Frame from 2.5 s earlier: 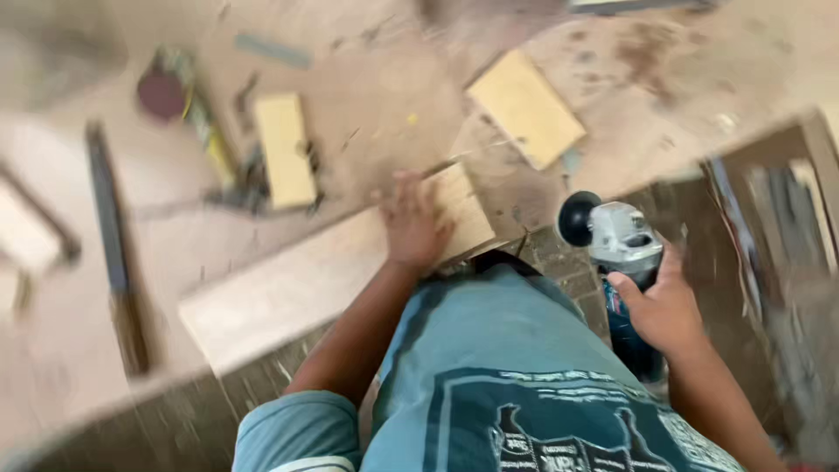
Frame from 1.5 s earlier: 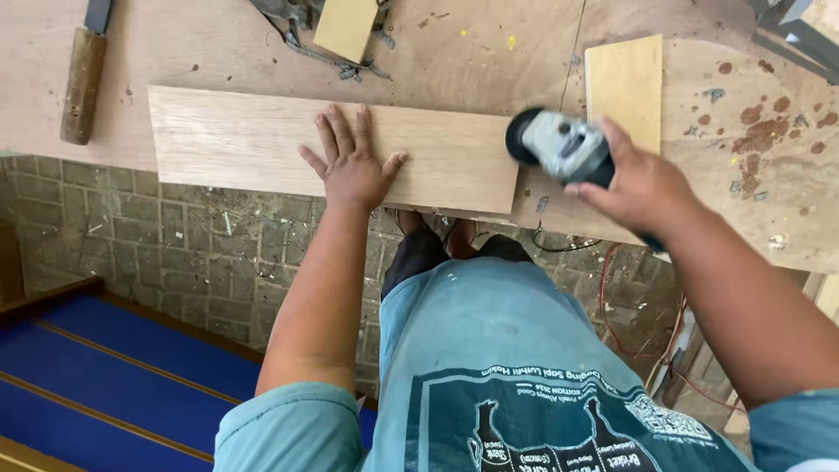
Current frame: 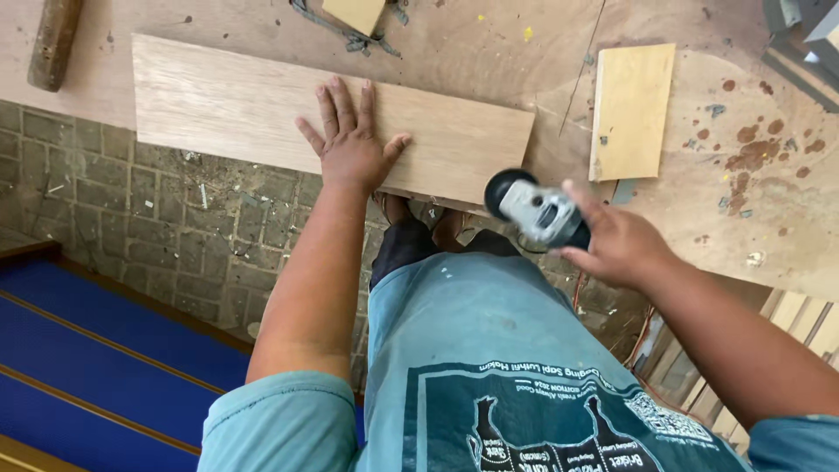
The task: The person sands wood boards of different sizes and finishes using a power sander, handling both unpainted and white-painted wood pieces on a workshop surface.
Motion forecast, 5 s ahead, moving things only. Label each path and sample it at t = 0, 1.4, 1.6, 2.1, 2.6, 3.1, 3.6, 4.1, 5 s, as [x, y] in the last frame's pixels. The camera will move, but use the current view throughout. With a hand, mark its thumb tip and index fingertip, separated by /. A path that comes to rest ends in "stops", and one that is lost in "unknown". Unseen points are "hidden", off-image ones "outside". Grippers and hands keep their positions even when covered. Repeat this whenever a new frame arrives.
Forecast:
long board with one white face and one bare wood face: [330, 121] [330, 121] [349, 129] [356, 112] [360, 68] [405, 129] [414, 123] [331, 138] [331, 138]
blue and silver power sander: [548, 218] [654, 213] [657, 250] [630, 304] [492, 328] [457, 373] [376, 352] [233, 285] [153, 211]
left hand: [410, 136]/[365, 84] [428, 222]/[424, 172] [397, 203]/[387, 146] [374, 171]/[396, 118] [366, 27]/[332, 2] [394, 102]/[392, 74] [284, 175]/[325, 120] [265, 113]/[279, 59] [272, 112]/[287, 65]
right hand: [560, 260]/[565, 179] [641, 219]/[693, 166] [647, 258]/[692, 219] [631, 305]/[623, 307] [488, 332]/[529, 334] [449, 373]/[502, 376] [359, 356]/[419, 356] [191, 294]/[277, 299] [130, 241]/[179, 216]

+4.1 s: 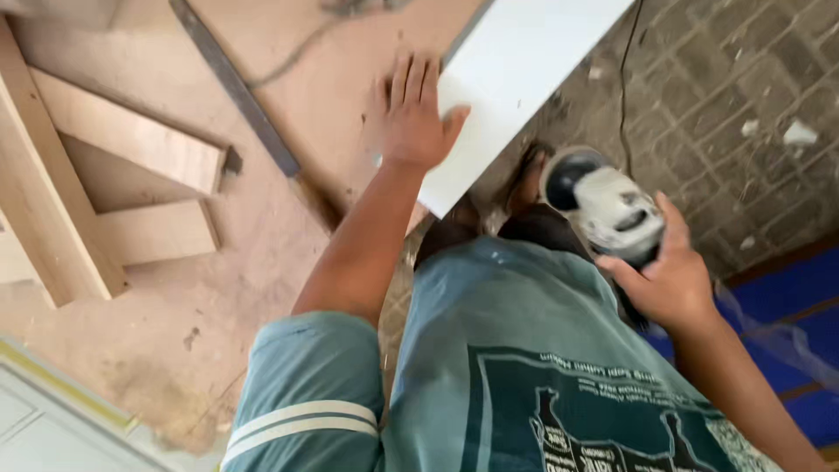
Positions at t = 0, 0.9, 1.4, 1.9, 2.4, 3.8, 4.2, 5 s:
blue and silver power sander: [616, 226] [490, 258] [535, 216] [486, 258] [525, 213] [563, 188] [562, 174] [727, 16]
left hand: [464, 107]/[431, 60] [463, 105]/[434, 63] [461, 105]/[434, 71] [461, 106]/[430, 63] [457, 103]/[430, 63] [502, 33]/outside outside outside
right hand: [604, 261]/[661, 197] [502, 294]/[512, 235] [526, 259]/[570, 196] [499, 290]/[510, 237] [525, 259]/[560, 194] [573, 227]/[598, 159] [563, 220]/[600, 147] [697, 65]/outside

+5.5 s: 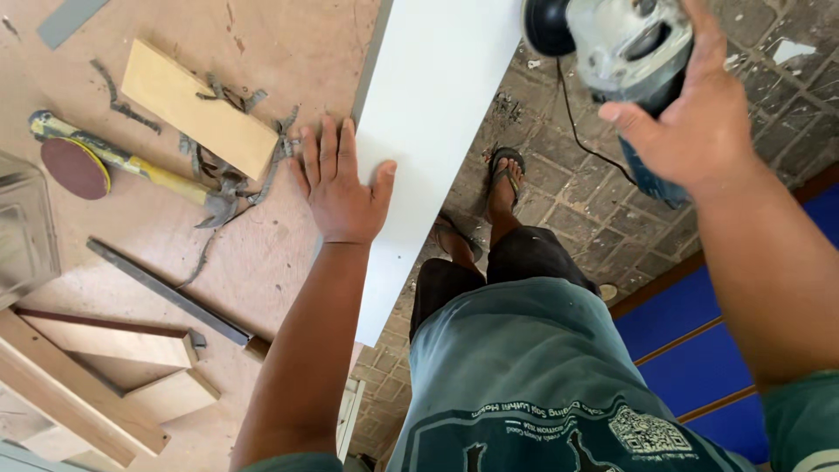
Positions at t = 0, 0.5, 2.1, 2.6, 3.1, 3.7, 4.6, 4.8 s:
blue and silver power sander: [636, 66] [695, 55] [524, 283] [445, 363] [434, 361] [498, 255] [715, 72] [747, 79]
right hand: [609, 106]/[686, 7] [660, 42]/[705, 32] [539, 327]/[555, 254] [466, 390]/[458, 345] [453, 387]/[452, 346] [499, 297]/[530, 229] [707, 3]/outside [748, 74]/[817, 20]

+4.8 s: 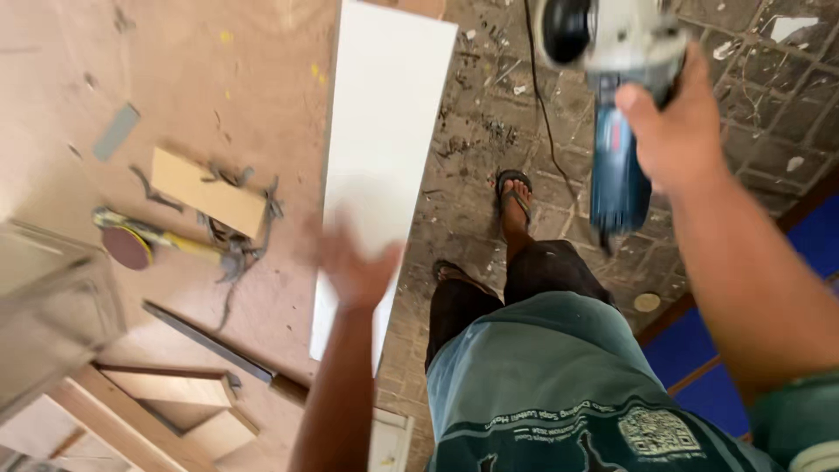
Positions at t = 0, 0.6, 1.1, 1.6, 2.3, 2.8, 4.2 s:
long board with one white face and one bare wood face: [376, 184] [376, 184] [402, 216] [398, 206] [397, 203] [396, 207] [347, 294]
blue and silver power sander: [623, 98] [605, 205] [548, 189] [537, 184] [538, 178] [538, 174] [697, 240]
left hand: [398, 240]/[340, 214] [407, 210]/[353, 171] [411, 176]/[350, 133] [414, 177]/[349, 132] [414, 176]/[349, 131] [415, 178]/[350, 133] [366, 291]/[391, 282]
right hand: [617, 95]/[669, 39] [616, 189]/[603, 171] [555, 170]/[561, 130] [541, 167]/[547, 127] [542, 161]/[547, 123] [536, 158]/[543, 122] [716, 218]/[732, 187]

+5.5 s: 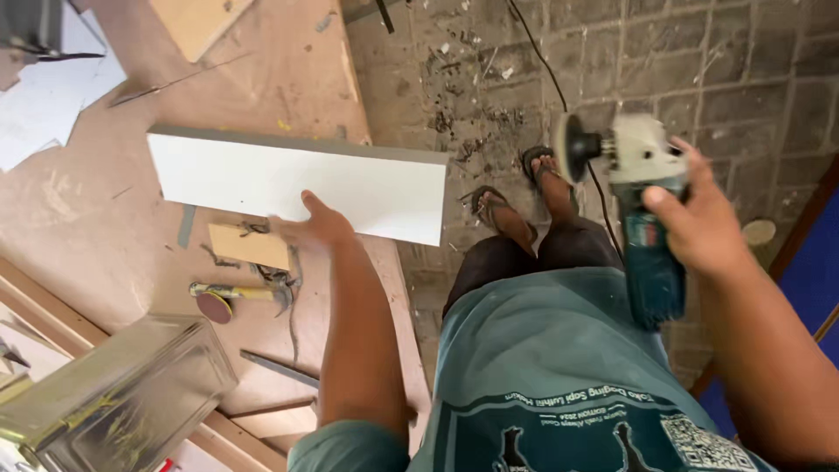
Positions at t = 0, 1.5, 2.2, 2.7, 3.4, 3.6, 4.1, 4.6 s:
long board with one white face and one bare wood face: [302, 187] [333, 206] stops
blue and silver power sander: [645, 203] [523, 151] [522, 147] [555, 197] [507, 268] [512, 258] [522, 193] [506, 267]
left hand: [304, 194]/[270, 219] [328, 156]/[288, 158] [327, 156]/[287, 158] [334, 157]/[292, 162] [344, 165]/[305, 166] [345, 167]/[309, 166] [348, 170]/[309, 171] [345, 161]/[300, 168]
right hand: [650, 193]/[672, 146] [520, 170]/[538, 102] [519, 163]/[535, 96] [552, 207]/[550, 176] [525, 299]/[517, 236] [531, 293]/[525, 224] [526, 237]/[537, 168] [527, 300]/[517, 234]

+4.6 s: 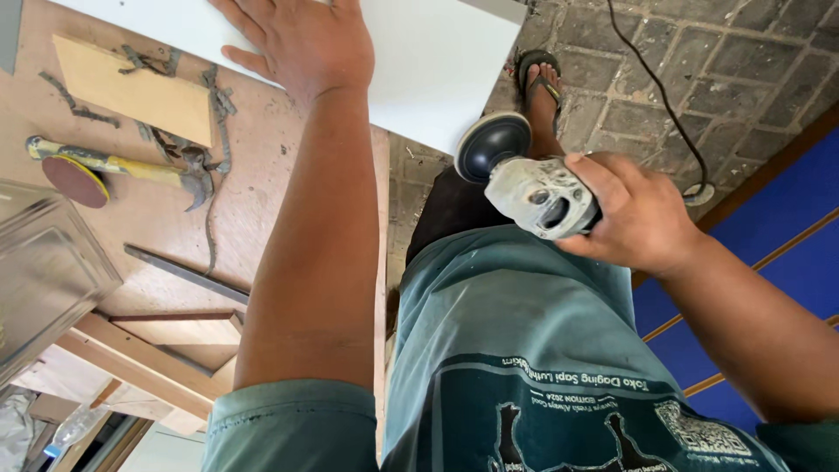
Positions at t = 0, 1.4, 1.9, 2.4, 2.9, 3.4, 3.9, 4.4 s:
long board with one white face and one bare wood face: [304, 46] [304, 46] [230, 18] [288, 53] [410, 59] [316, 63] outside outside
blue and silver power sander: [544, 197] [727, 134] outside outside outside outside outside [776, 62]
left hand: outside outside [404, 134]/[428, 138] [391, 199]/[416, 204] [317, 225]/[314, 233] [134, 106]/[111, 92] outside outside
right hand: [558, 241]/[576, 156] [689, 180]/[800, 98] outside outside outside outside outside [737, 143]/outside

